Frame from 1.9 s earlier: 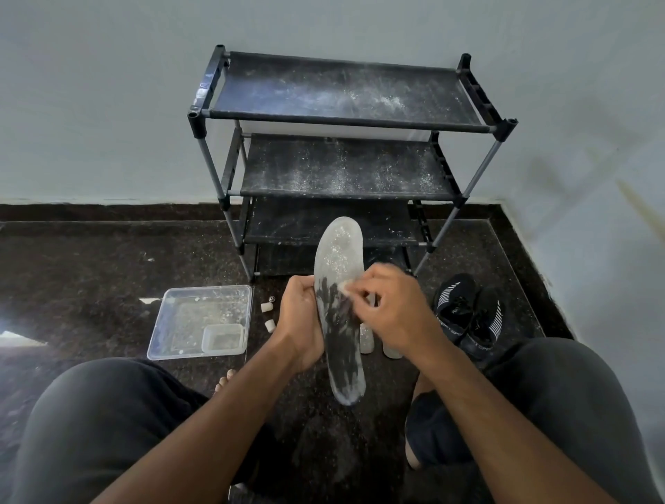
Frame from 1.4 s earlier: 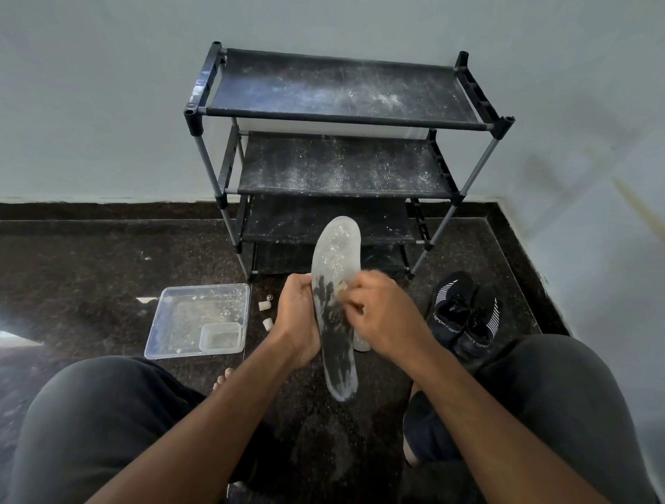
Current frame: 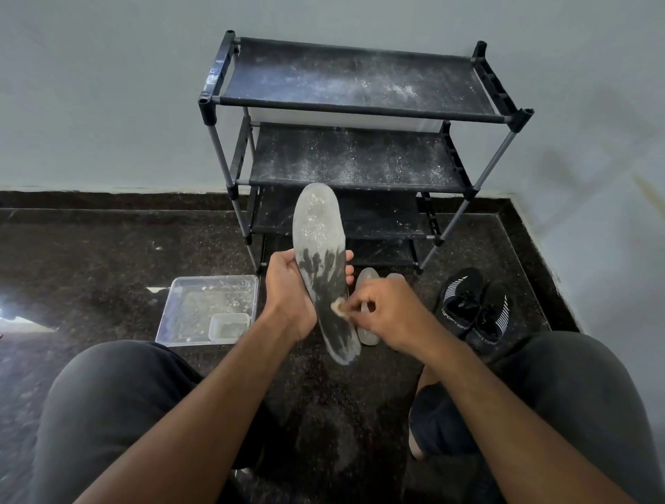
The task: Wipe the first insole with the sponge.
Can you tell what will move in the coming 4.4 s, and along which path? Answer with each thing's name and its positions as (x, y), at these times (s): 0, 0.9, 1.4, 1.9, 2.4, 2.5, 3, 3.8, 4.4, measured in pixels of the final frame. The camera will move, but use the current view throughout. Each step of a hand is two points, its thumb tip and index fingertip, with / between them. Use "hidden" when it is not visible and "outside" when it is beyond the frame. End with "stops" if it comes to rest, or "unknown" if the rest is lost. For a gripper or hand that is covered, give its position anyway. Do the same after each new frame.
grey shoe insole: (324, 273) (323, 275) (334, 277) (304, 261) (327, 279) (337, 285) (345, 303) (344, 320) (352, 316)
small white sponge: (339, 307) (348, 325) (332, 290) (355, 342) (339, 289) (332, 294) (334, 326) (338, 310) (366, 256)
left hand: (298, 255)/(338, 253) (301, 257)/(339, 252) (309, 259)/(348, 257) (278, 249)/(316, 237) (301, 260)/(339, 258) (315, 269)/(350, 267) (328, 279)/(357, 279) (324, 261)/(364, 280) (331, 257)/(375, 276)
right hand: (341, 316)/(339, 310) (355, 326)/(349, 319) (333, 300)/(328, 290) (360, 342)/(353, 341) (345, 294)/(341, 283) (334, 301)/(330, 291) (334, 329)/(337, 334) (334, 315)/(334, 323) (372, 263)/(369, 256)

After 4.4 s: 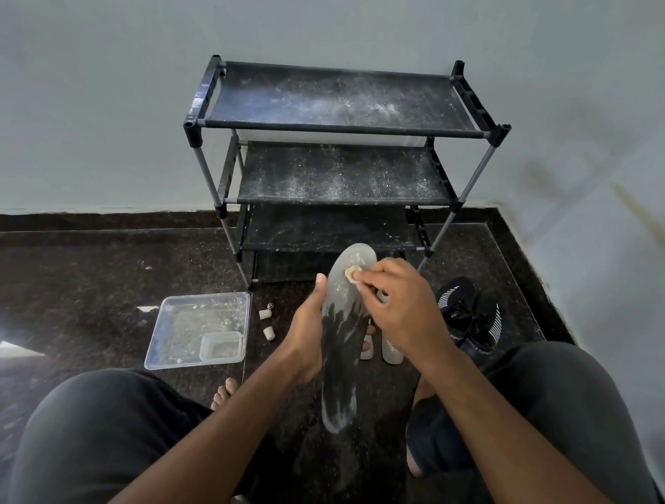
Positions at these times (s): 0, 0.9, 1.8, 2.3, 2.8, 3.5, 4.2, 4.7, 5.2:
grey shoe insole: (341, 335) (346, 343) (345, 342) (343, 336) (336, 333) (337, 323) (315, 298) (305, 286) (296, 283)
small white sponge: (352, 273) (347, 293) (357, 283) (353, 283) (334, 318) (353, 283) (332, 319) (325, 331) (341, 351)
left hand: (318, 276)/(363, 292) (329, 283)/(369, 300) (329, 280)/(371, 302) (321, 276)/(362, 289) (312, 274)/(352, 289) (307, 269)/(346, 282) (273, 254)/(321, 260) (260, 248)/(313, 250) (248, 248)/(304, 247)
right hand: (359, 280)/(355, 273) (349, 296)/(343, 292) (359, 283)/(356, 277) (351, 291)/(347, 287) (333, 318)/(330, 317) (352, 286)/(351, 281) (332, 320)/(333, 320) (326, 338)/(324, 334) (345, 347)/(344, 346)

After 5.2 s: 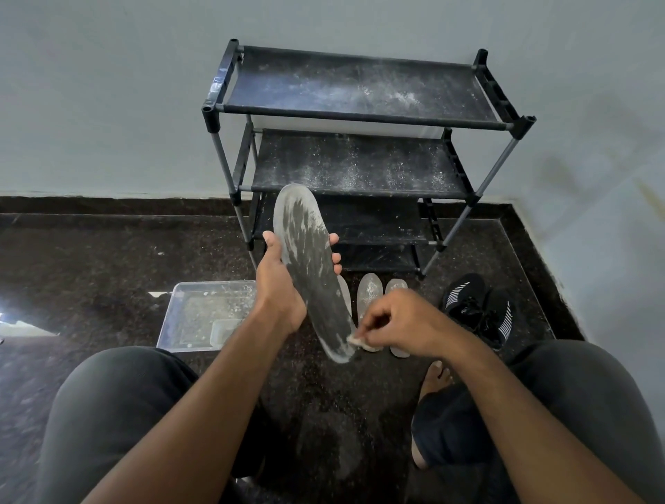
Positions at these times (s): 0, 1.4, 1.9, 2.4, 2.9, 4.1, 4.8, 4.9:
grey shoe insole: (311, 271) (355, 321) (354, 326) (358, 330) (361, 335) (360, 340) (359, 334) (361, 333)
small white sponge: (355, 340) (345, 290) (348, 286) (356, 279) (359, 273) (377, 262) (386, 255) (402, 250)
left hand: (265, 234)/(320, 236) (342, 267)/(377, 275) (344, 271)/(378, 279) (351, 272)/(385, 284) (354, 278)/(388, 291) (363, 283)/(397, 303) stops
right hand: (359, 337)/(358, 335) (349, 293)/(342, 278) (355, 293)/(350, 290) (357, 284)/(355, 280) (364, 277)/(360, 270) (384, 270)/(379, 261) (394, 263)/(390, 253) (406, 258)/(407, 246)

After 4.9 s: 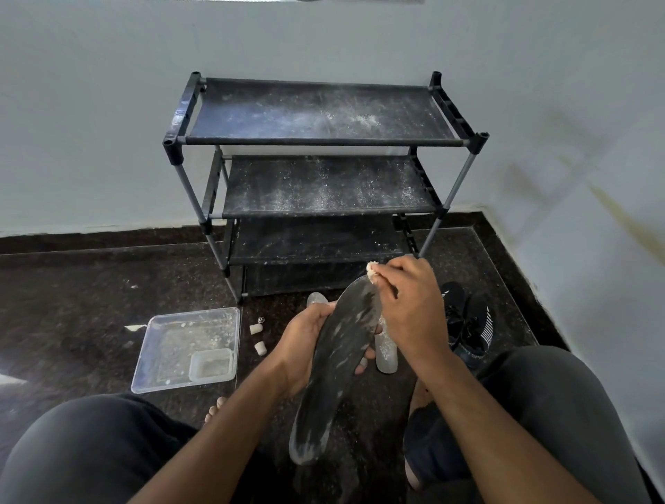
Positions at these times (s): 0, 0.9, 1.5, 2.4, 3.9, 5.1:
grey shoe insole: (337, 357) (331, 356) (333, 357) (335, 358) (328, 352) (323, 343)
small white sponge: (372, 270) (365, 277) (362, 277) (361, 281) (361, 283) (340, 304)
left hand: (335, 308)/(371, 322) (330, 302)/(365, 322) (334, 303)/(368, 323) (333, 306)/(365, 328) (322, 300)/(353, 316) (312, 291)/(339, 307)
right hand: (376, 277)/(377, 265) (369, 285)/(368, 276) (367, 284)/(365, 275) (362, 283)/(361, 279) (363, 286)/(363, 282) (344, 309)/(341, 306)

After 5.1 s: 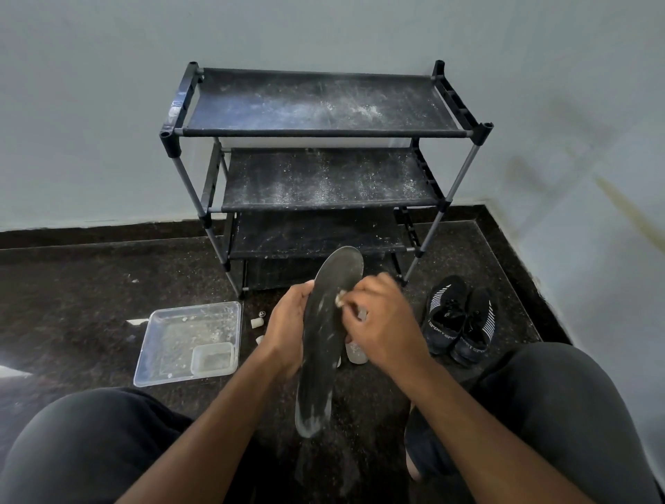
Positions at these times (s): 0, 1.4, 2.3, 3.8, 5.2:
grey shoe insole: (323, 338) (330, 332) (337, 333) (324, 308) (339, 327)
small white sponge: (341, 298) (335, 289) (343, 292) (328, 311) (384, 265)
left hand: (312, 285)/(339, 301) (316, 274)/(356, 298) (323, 282)/(358, 293) (296, 268)/(340, 285) (316, 276)/(355, 300)
right hand: (344, 303)/(342, 301) (341, 295)/(338, 292) (343, 292)/(345, 298) (328, 315)/(327, 316) (386, 263)/(387, 258)

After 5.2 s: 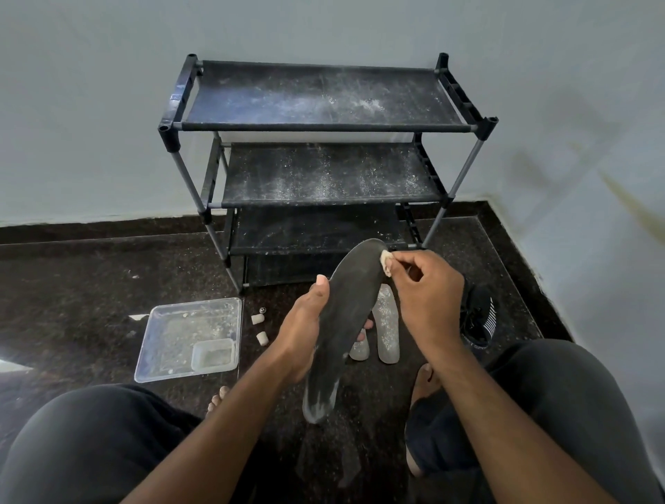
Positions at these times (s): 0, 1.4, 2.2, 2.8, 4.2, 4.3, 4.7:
grey shoe insole: (341, 324) (349, 339) (325, 328) (343, 317) (338, 306) (336, 302) (334, 296)
small white sponge: (387, 262) (379, 260) (314, 323) (342, 283) (341, 289) (342, 286) (351, 278)
left hand: (318, 273)/(357, 297) (338, 287)/(375, 314) (311, 278)/(349, 296) (333, 287)/(368, 293) (321, 281)/(357, 294) (319, 279)/(356, 290) (311, 275)/(348, 285)
right hand: (388, 260)/(390, 255) (381, 258)/(382, 260) (315, 324)/(315, 328) (347, 287)/(345, 286) (343, 289)/(344, 291) (342, 289)/(344, 291) (354, 280)/(355, 278)

